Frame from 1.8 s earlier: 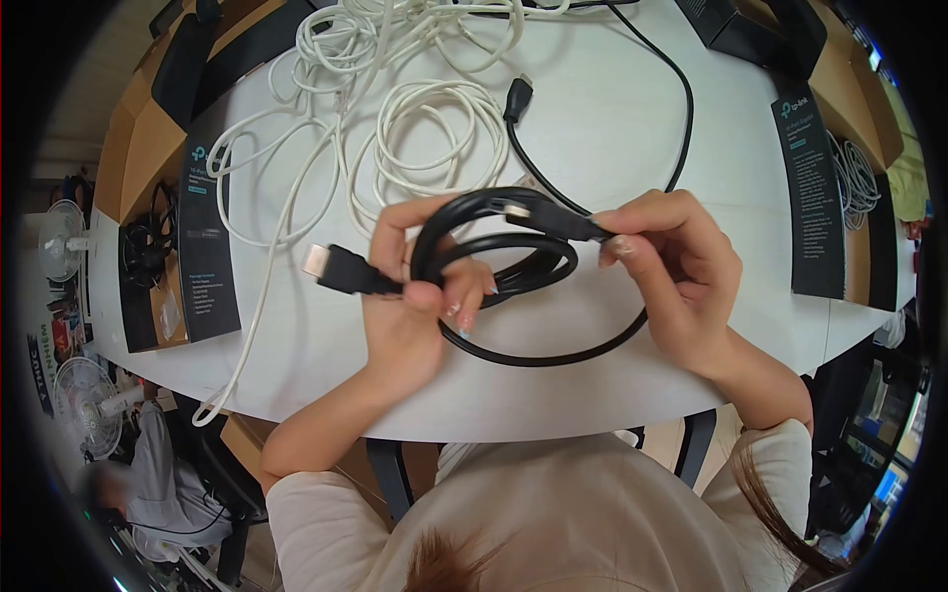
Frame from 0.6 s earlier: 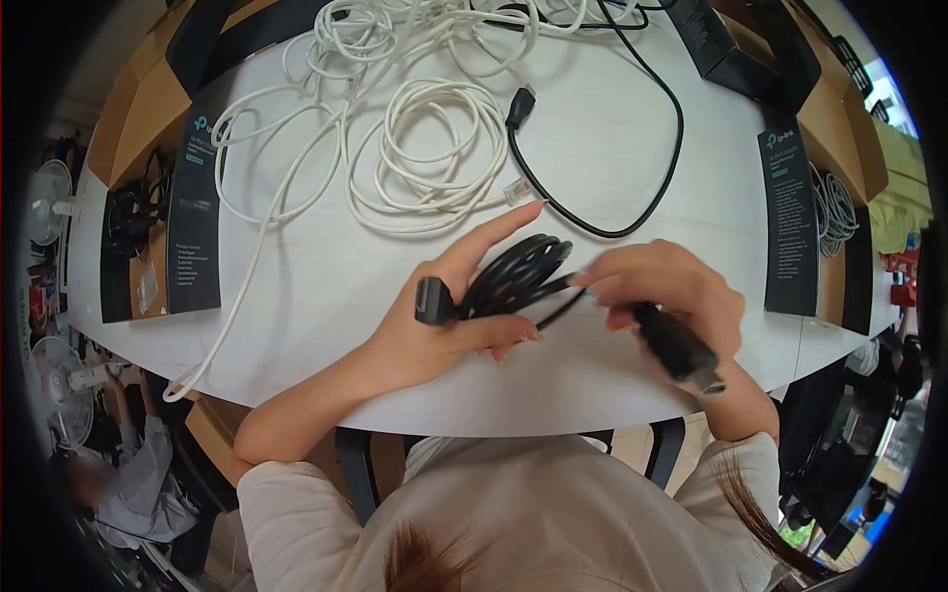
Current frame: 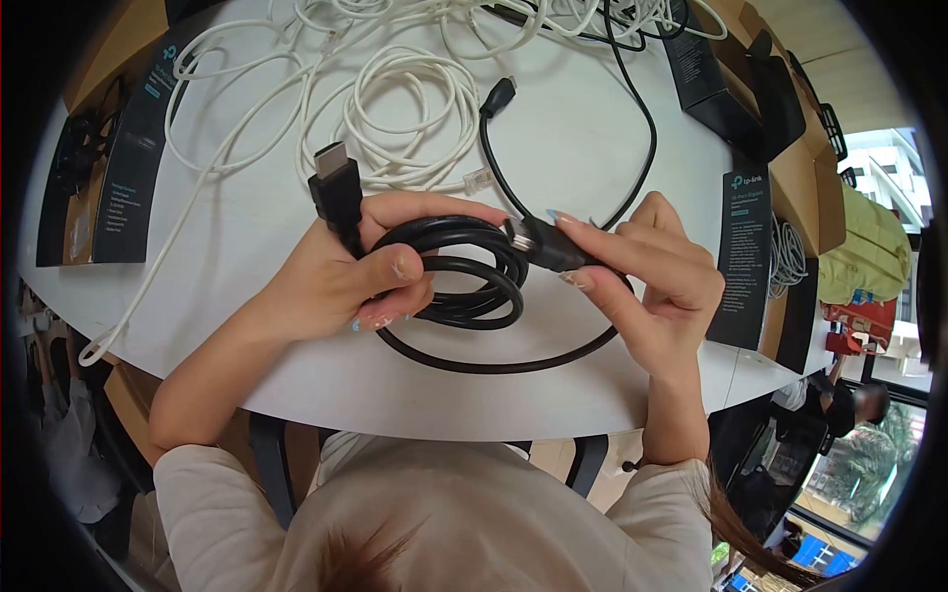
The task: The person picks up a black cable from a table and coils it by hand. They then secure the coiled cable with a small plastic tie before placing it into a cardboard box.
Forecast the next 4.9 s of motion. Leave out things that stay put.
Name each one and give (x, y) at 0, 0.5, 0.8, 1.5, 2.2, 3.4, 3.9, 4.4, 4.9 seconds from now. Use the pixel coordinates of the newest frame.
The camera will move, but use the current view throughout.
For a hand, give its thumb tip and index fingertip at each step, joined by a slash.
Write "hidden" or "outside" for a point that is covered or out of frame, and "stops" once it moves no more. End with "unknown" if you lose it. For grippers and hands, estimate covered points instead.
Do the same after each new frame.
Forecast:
black HDMI cable: (459, 278) (452, 257) (467, 275) (466, 247) (493, 338) (481, 281) (474, 276) (484, 302) (491, 282)
left hand: (416, 256)/(491, 221) (453, 292)/(473, 198) (458, 323)/(498, 230) (452, 251)/(481, 193) (504, 303)/(513, 285) (457, 219)/(492, 191) (442, 277)/(484, 179) (477, 329)/(510, 222) (451, 248)/(480, 293)
right hand: (567, 279)/(565, 222) (541, 273)/(540, 250) (529, 276)/(548, 243) (550, 254)/(558, 211) (533, 313)/(521, 292) (539, 249)/(521, 208) (515, 285)/(512, 198) (508, 305)/(504, 242) (519, 267)/(527, 227)

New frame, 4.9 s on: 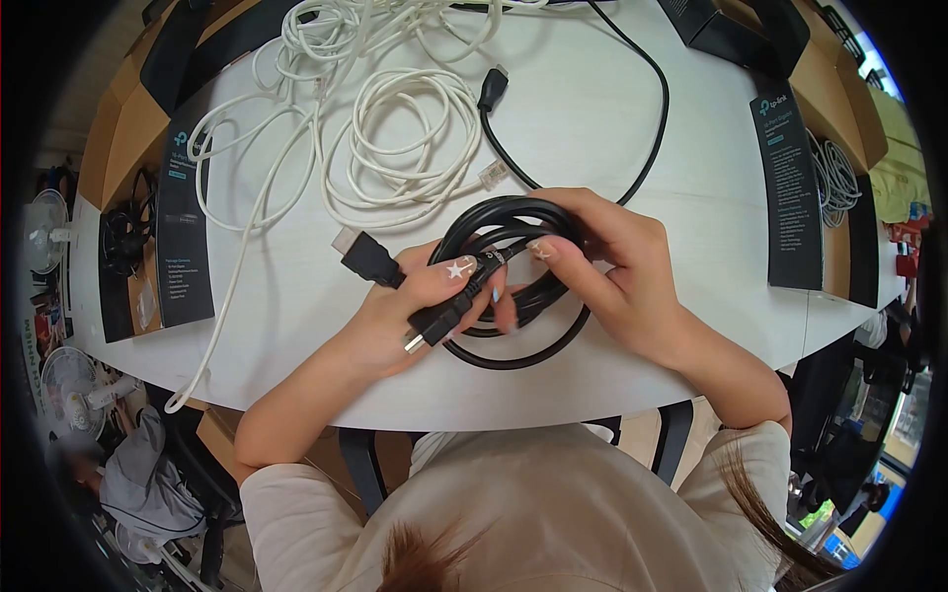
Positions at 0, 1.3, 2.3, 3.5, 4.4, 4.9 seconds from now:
black HDMI cable: (508, 272) (419, 239) (521, 311) (484, 292) (507, 290) (494, 310)
left hand: (455, 250)/(503, 284) (371, 352)/(388, 270) (503, 402)/(479, 341) (500, 347)/(482, 271) (478, 254)/(492, 274) (491, 316)/(510, 284)
right hand: (533, 251)/(534, 210) (640, 143)/(596, 157) (567, 264)/(544, 243) (559, 302)/(511, 263) (547, 244)/(518, 184) (523, 272)/(495, 203)

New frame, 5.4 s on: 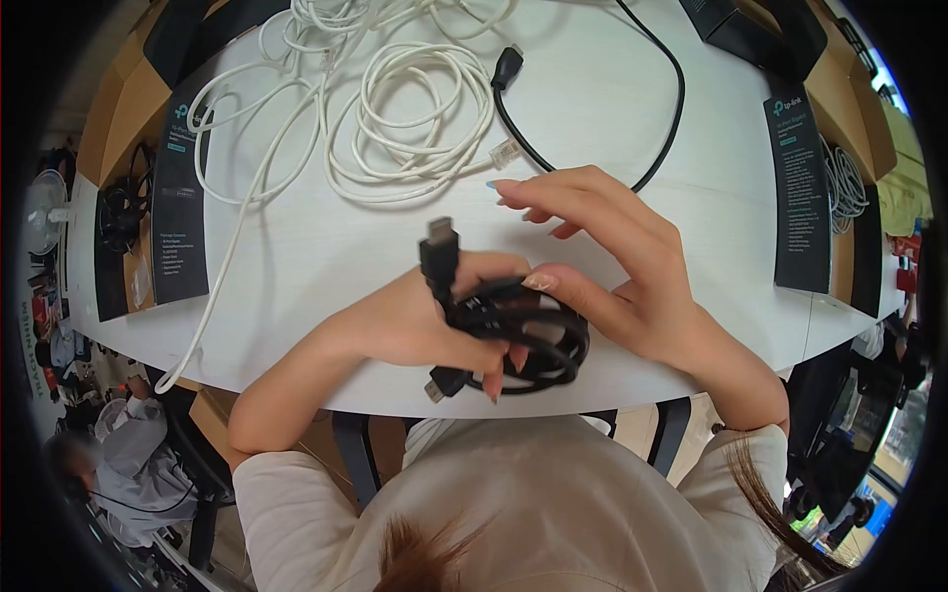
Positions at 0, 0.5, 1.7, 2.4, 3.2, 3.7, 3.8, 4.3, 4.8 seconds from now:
black HDMI cable: (518, 333) (515, 321) (534, 272) (100, 254) (145, 237) (145, 240) (140, 239) hidden outside
left hand: (504, 366)/(540, 306) (503, 352)/(532, 289) (510, 290)/(514, 243) (99, 262)/(93, 247) (136, 238)/(128, 210) (131, 236)/(129, 221) (128, 232)/(127, 224) unknown
right hand: (531, 281)/(514, 191) (539, 306)/(510, 224) (569, 220)/(567, 152) (627, 130)/(595, 108) (602, 156)/(582, 129) (594, 162)/(577, 138) (594, 162)/(579, 142) (596, 170)/(575, 150) (691, 257)/(832, 209)

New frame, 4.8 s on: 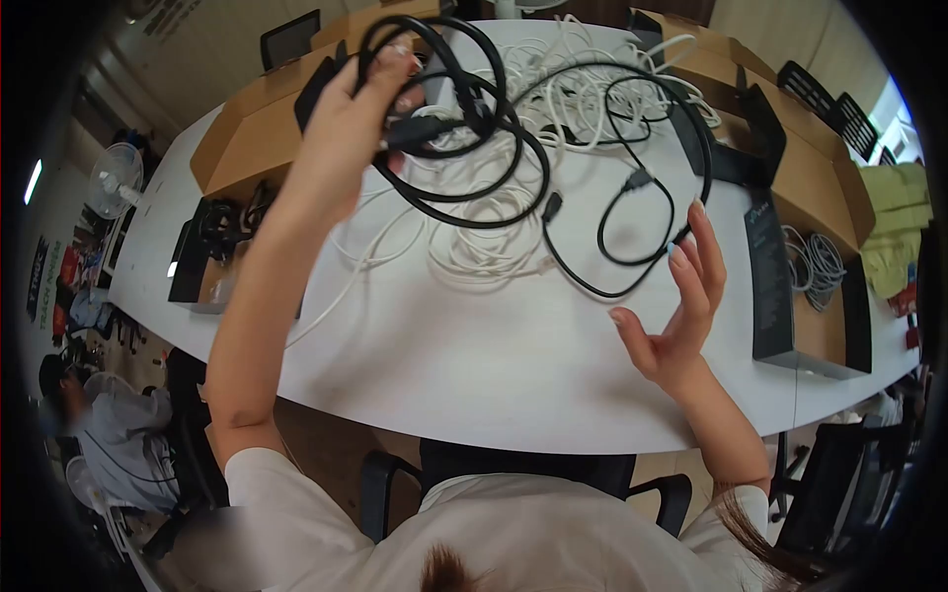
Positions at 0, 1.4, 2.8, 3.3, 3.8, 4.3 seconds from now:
black HDMI cable: (452, 118) (520, 277) (539, 303) (539, 314) (551, 335) (551, 364)
left hand: (400, 48)/(413, 67) (494, 257)/(507, 220) (498, 266)/(522, 237) (489, 266)/(531, 240) (522, 334)/(527, 251) (501, 357)/(512, 355)
right hand: (624, 291)/(662, 244) (531, 426)/(539, 385) (680, 331)/(683, 304) (570, 318)/(548, 284) (581, 328)/(549, 317) (572, 249)/(527, 228)

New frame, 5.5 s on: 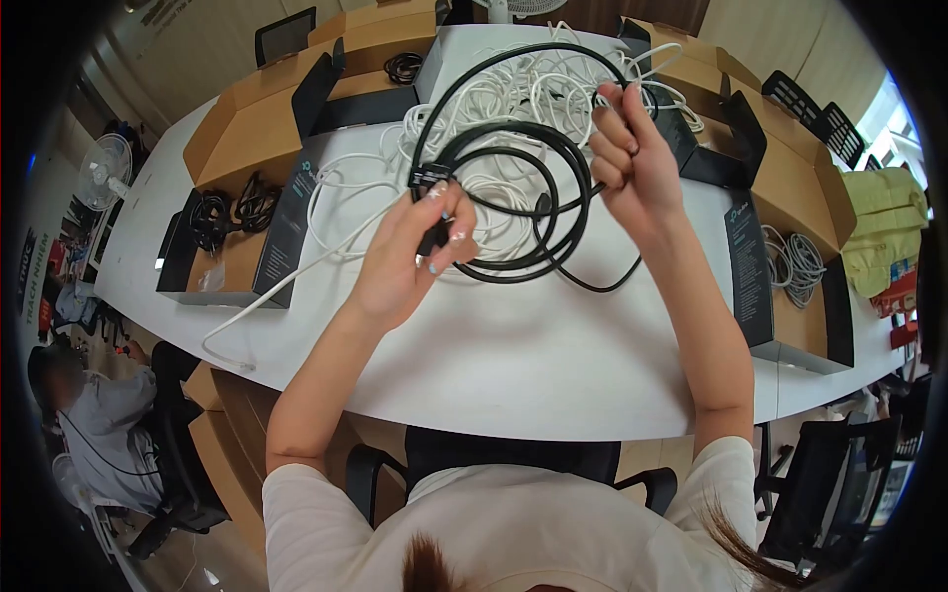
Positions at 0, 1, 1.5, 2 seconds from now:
black HDMI cable: (507, 192) (506, 152) (508, 174) (492, 160)
left hand: (436, 189)/(442, 217) (455, 154)/(475, 176) (453, 156)/(471, 176) (446, 149)/(471, 159)
right hand: (638, 89)/(597, 90) (532, 193)/(546, 187) (537, 203)/(551, 197) (534, 157)/(522, 173)

